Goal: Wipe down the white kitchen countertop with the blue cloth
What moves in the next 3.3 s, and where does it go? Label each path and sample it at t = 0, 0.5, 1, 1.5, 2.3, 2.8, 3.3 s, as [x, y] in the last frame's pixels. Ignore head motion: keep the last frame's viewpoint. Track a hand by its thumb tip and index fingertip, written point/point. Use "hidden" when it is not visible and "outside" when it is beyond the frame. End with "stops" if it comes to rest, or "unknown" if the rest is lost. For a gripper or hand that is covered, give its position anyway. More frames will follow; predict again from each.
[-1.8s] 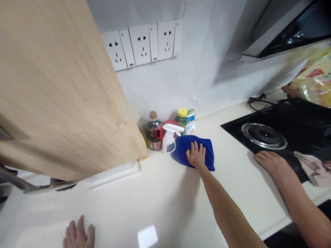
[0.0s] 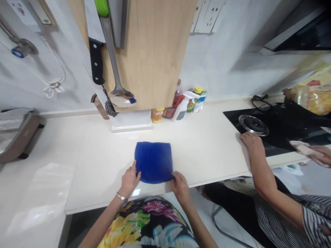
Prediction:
blue cloth: [154, 163] [154, 162] [152, 164] [162, 160] [169, 133] [166, 153] [154, 154]
left hand: [138, 171]/[135, 161] [136, 173]/[136, 165] [126, 171]/[126, 166] [100, 163]/[93, 159] [100, 164]/[93, 158] [100, 165]/[93, 161] unknown
right hand: [173, 179]/[171, 172] [174, 177]/[174, 174] [173, 172]/[173, 167] [161, 161]/[158, 151] [166, 132]/[169, 126] [163, 155]/[165, 145] [151, 153]/[154, 145]

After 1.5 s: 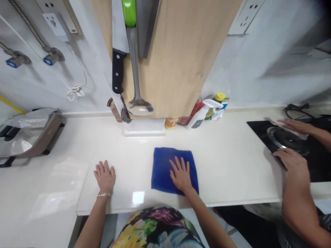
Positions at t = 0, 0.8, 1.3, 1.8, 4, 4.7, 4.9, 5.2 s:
blue cloth: [174, 170] [183, 142] [179, 164] [166, 163] [150, 154] [107, 143] [109, 138] [110, 139]
right hand: [172, 171]/[170, 160] [180, 140]/[183, 134] [176, 165]/[178, 154] [163, 162]/[166, 153] [147, 154]/[148, 145] [105, 145]/[104, 137] [108, 139]/[109, 131] [108, 141]/[110, 133]

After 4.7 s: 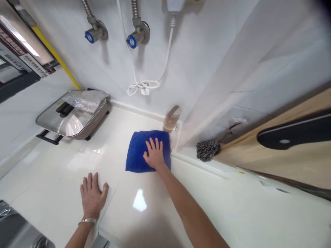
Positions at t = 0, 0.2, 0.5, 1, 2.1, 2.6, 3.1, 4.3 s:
blue cloth: [148, 151] [151, 144] [152, 147] [143, 171] [133, 139] [137, 129] [131, 143] [171, 202]
left hand: [104, 182]/[96, 173] [104, 183]/[96, 174] [103, 183]/[95, 174] [104, 182]/[98, 173] [149, 139]/[145, 129] [153, 129]/[149, 120] [146, 146]/[144, 135] [185, 223]/[190, 203]
right hand: [145, 152]/[146, 141] [150, 146]/[153, 136] [150, 150]/[153, 140] [173, 210]/[172, 193] unknown

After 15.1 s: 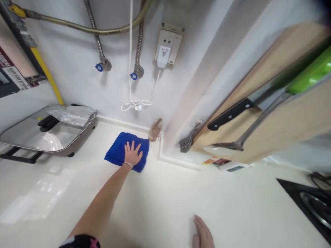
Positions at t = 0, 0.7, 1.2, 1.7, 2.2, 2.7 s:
blue cloth: [128, 152] [154, 196] [184, 193] [188, 193] [185, 203] [196, 207]
left hand: [141, 152]/[140, 144] [165, 207]/[172, 193] [190, 210]/[199, 200] [193, 209]/[202, 201] [152, 202]/[158, 194] [91, 217]/[84, 206]
right hand: [197, 235]/[194, 221] [198, 235]/[196, 221] [209, 235]/[211, 222] [210, 236]/[209, 222] [182, 204]/[178, 190] [185, 202]/[183, 190]

